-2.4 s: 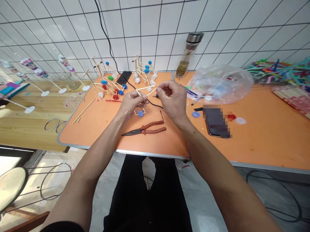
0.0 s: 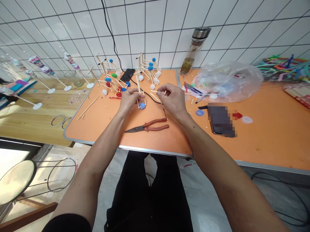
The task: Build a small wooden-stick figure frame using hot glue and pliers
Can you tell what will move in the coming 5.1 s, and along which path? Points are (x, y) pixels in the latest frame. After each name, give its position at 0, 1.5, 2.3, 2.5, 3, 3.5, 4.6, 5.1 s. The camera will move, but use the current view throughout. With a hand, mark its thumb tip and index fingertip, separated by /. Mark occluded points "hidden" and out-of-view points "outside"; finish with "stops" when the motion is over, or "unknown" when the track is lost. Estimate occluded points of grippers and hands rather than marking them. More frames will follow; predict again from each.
wooden stick frame with blue cap: (140, 94) (147, 96) (145, 95) (145, 95) (142, 97) (141, 93) (143, 93) (143, 92)
small wooden stick triangle: (156, 95) (153, 95) (153, 94) (152, 95) (151, 94) (151, 93) (149, 93) (148, 92)
left hand: (141, 96)/(141, 92) (148, 91)/(149, 93) (151, 89)/(147, 93) (151, 91)/(146, 93) (150, 90)/(144, 91) (144, 91)/(141, 89) stops
right hand: (159, 93)/(157, 94) (155, 92)/(152, 92) (152, 91)/(154, 92) (155, 94)/(154, 93) (152, 93)/(156, 91) (155, 89)/(158, 93) (154, 93)/(154, 95) (154, 93)/(154, 95)

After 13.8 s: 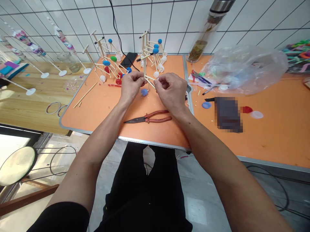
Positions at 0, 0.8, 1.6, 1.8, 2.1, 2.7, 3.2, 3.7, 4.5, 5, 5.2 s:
wooden stick frame with blue cap: (144, 78) (145, 78) (145, 78) (144, 78) (145, 78) (144, 77) (144, 77) (144, 77) (144, 78) (142, 77) (137, 75)
small wooden stick triangle: (151, 81) (150, 80) (150, 80) (150, 80) (150, 80) (150, 80) (150, 81) (150, 81) (150, 80) (154, 79) (156, 93)
left hand: (145, 79)/(146, 77) (144, 79)/(146, 77) (145, 80)/(146, 77) (144, 80)/(146, 77) (145, 80)/(146, 77) (144, 80)/(146, 77) (144, 80)/(146, 77) (145, 79)/(146, 78) (144, 81)/(146, 78) (143, 81)/(143, 76) (139, 79)/(137, 74)
right hand: (156, 81)/(156, 85) (155, 81)/(156, 85) (155, 81)/(156, 85) (155, 81)/(156, 85) (155, 80)/(156, 84) (154, 81)/(156, 84) (153, 81)/(155, 85) (153, 80)/(154, 85) (154, 81)/(154, 85) (158, 78)/(158, 82) (157, 87)/(162, 92)

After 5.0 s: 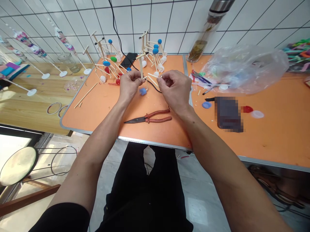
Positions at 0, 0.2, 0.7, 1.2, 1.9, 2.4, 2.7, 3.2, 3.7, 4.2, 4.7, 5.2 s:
small wooden stick triangle: (154, 79) (156, 93) (153, 103) stops
black hot glue gun: (186, 97) (186, 97) (186, 97) (175, 82) (187, 57) (176, 55) (167, 64) (160, 72) (158, 72) stops
right hand: (158, 78)/(158, 82) (157, 87)/(162, 92) (172, 84)/(171, 88) (178, 93)/(180, 87) (178, 77)/(183, 72) (176, 62)/(175, 72) (166, 68)/(167, 78) (158, 79)/(161, 81) (156, 80)/(159, 80) stops

